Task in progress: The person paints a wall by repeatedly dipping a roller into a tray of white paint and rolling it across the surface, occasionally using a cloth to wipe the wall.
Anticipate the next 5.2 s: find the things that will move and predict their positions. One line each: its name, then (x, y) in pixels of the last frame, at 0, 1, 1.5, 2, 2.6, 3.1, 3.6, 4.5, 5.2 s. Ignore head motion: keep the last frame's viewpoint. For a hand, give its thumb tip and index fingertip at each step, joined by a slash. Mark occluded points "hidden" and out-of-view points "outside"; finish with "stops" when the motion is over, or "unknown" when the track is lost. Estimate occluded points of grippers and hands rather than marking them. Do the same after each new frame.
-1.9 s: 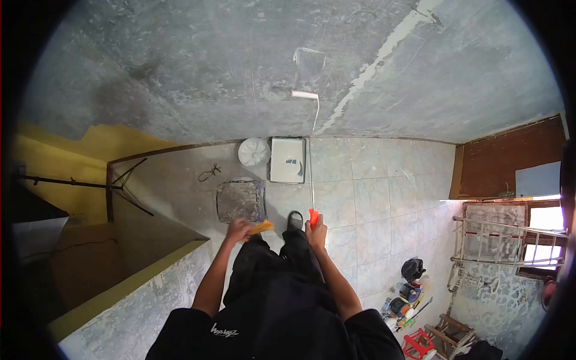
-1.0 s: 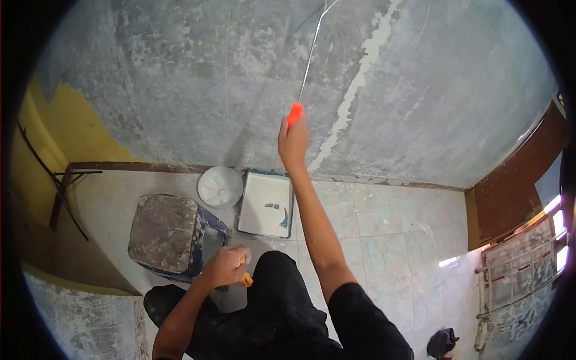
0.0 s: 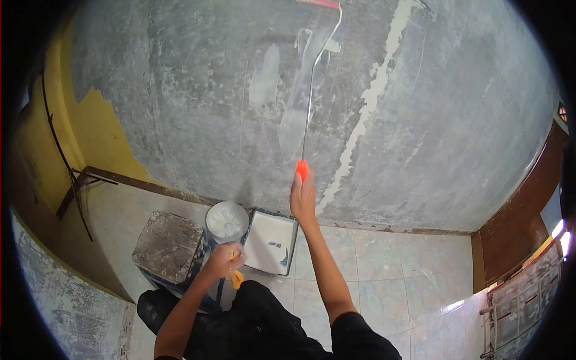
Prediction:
long paint roller with orange handle: (310, 99) (254, 161) (274, 128) (273, 209) (312, 155) (294, 209) (327, 158) (341, 175) (348, 169)
small yellow-orange cloth: (236, 274) (247, 266) (256, 220) (275, 300) (297, 239) (293, 308) (318, 236) (322, 272) (325, 262)
left hand: (245, 261)/(242, 254) (241, 240)/(245, 250) (256, 185)/(257, 201) (268, 283)/(273, 297) (298, 205)/(294, 222) (288, 283)/(292, 299) (318, 206)/(316, 224) (328, 249)/(322, 264) (331, 240)/(326, 254)
right hand: (297, 174)/(300, 168) (251, 162)/(248, 176) (285, 88)/(276, 107) (271, 215)/(268, 226) (322, 110)/(317, 126) (293, 213)/(291, 224) (335, 117)/(329, 131) (338, 178)/(335, 188) (345, 171)/(341, 179)

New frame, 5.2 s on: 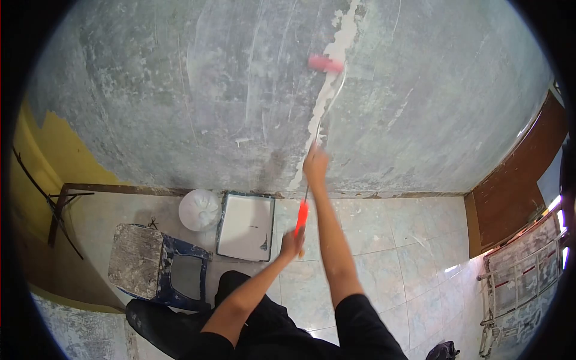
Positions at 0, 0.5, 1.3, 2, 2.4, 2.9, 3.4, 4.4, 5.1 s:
long paint roller with orange handle: (316, 142) (298, 174) (278, 220) (252, 232) (240, 204) (242, 239) (218, 225) (223, 242) (204, 227)
small yellow-orange cloth: (301, 252) (302, 287) (277, 302) (253, 314) (249, 313) (243, 311) (229, 308) (223, 318) (217, 315)
left hand: (304, 227)/(301, 241) (302, 261)/(303, 270) (269, 284)/(268, 294) (253, 285)/(255, 293) (239, 268)/(241, 275) (238, 279)/(244, 291) (222, 277)/(228, 289) (213, 280)/(222, 292) (201, 280)/(208, 293)
right hand: (311, 145)/(309, 155) (296, 179)/(295, 189) (280, 211)/(278, 221) (248, 210)/(250, 222) (241, 168)/(240, 187) (245, 209)/(244, 221) (216, 190)/(217, 204) (219, 218)/(223, 218) (205, 179)/(205, 191)

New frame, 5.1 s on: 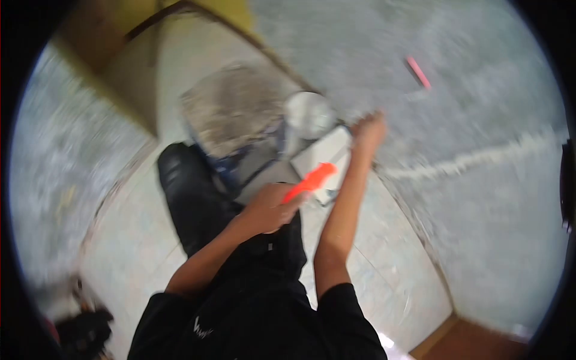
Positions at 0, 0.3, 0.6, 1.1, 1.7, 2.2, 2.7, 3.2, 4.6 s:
long paint roller with orange handle: (351, 148) (339, 145) (332, 144) (339, 161) (421, 163) (354, 195) (409, 201) (365, 213) (342, 231)
small yellow-orange cloth: (271, 228) (274, 227) (269, 224) (280, 237) (294, 241) (304, 244) (308, 238) (305, 248) (302, 281)
left hand: (308, 194)/(293, 208) (299, 188)/(289, 206) (298, 186)/(286, 202) (307, 198)/(298, 214) (361, 220)/(345, 228) (338, 222)/(324, 232) (363, 248)/(353, 244) (344, 248)/(328, 250) (329, 261)/(316, 260)
right hand: (379, 110)/(371, 118) (365, 114)/(353, 124) (355, 114)/(343, 122) (362, 130)/(351, 138) (454, 122)/(442, 138) (372, 168)/(367, 173) (439, 170)/(427, 178) (382, 187)/(376, 194) (348, 210)/(346, 214)

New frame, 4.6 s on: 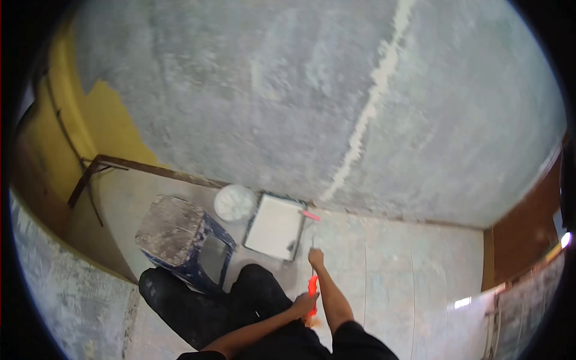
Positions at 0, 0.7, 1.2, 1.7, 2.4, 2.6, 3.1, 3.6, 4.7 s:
long paint roller with orange handle: (313, 265) (310, 176) (234, 131) (248, 204) (249, 217) (256, 245) (277, 99) (261, 235) (252, 231)
small yellow-orange cloth: (311, 321) (270, 272) (233, 218) (252, 286) (250, 291) (246, 307) (248, 304) (251, 301) (234, 297)
left hand: (318, 292)/(311, 299) (290, 251)/(290, 251) (227, 186)/(234, 199) (248, 255)/(251, 270) (243, 253)/(250, 271) (245, 273)/(248, 289) (266, 168)/(266, 180) (255, 267)/(256, 282) (240, 266)/(238, 282)
right hand: (308, 249)/(310, 252) (322, 135)/(314, 149) (237, 93)/(238, 107) (247, 176)/(245, 187) (252, 187)/(252, 196) (262, 219)/(258, 228) (289, 50)/(285, 67) (266, 203)/(264, 213) (259, 204)/(257, 212)

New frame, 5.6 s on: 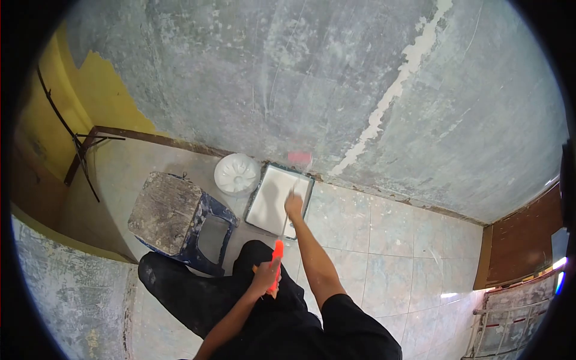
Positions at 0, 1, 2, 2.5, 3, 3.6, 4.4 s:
long paint roller with orange handle: (286, 220) (258, 189) (241, 100) (261, 215) (305, 198) (320, 260) (316, 192)
small yellow-orange cloth: (271, 291) (252, 270) (215, 222) (235, 283) (256, 278) (198, 245) (133, 194)
paint-stained blue plastic stool: (177, 221) (177, 221) (177, 221) (177, 221) (177, 221) (177, 221) (156, 211)
left hand: (279, 259)/(278, 275) (254, 236)/(256, 252) (218, 178)/(221, 192) (245, 250)/(240, 266) (288, 276)/(281, 274) (271, 315)/(274, 299) (165, 187)/(156, 166)
right hand: (290, 189)/(288, 194) (261, 149)/(260, 162) (254, 54)/(250, 73) (267, 188)/(265, 195) (282, 271)/(282, 268) (303, 278)/(300, 281) (308, 275)/(312, 273)

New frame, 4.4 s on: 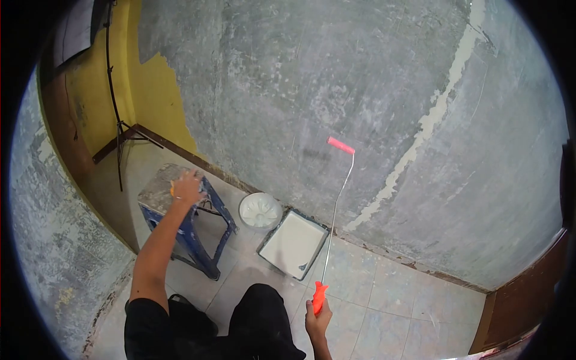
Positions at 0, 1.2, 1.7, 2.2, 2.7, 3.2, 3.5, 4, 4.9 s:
long paint roller with orange handle: (332, 229) (283, 196) (292, 152) (279, 186) (296, 198) (301, 198) (282, 234) (289, 207) (278, 220)
small yellow-orange cloth: (174, 189) (179, 200) (145, 182) hidden hidden hidden hidden hidden hidden
paint-stained blue plastic stool: (184, 214) (179, 213) (153, 204) (148, 202) (148, 202) (155, 198) stops
left hand: (203, 195)/(201, 174) (200, 201)/(204, 192) (169, 195)/(172, 182) (165, 179)/(168, 172) (162, 179)/(163, 171) (166, 178)/(167, 169) (167, 178)/(169, 170) (166, 176)/(169, 169) (162, 176)/(162, 166)
right hand: (311, 301)/(315, 300) (256, 245)/(263, 250) (267, 214)/(280, 216) (250, 237)/(261, 240) (279, 239)/(289, 241) (267, 248)/(274, 251) (256, 271)/(261, 274) (264, 251)/(271, 254) (258, 265)/(267, 265)

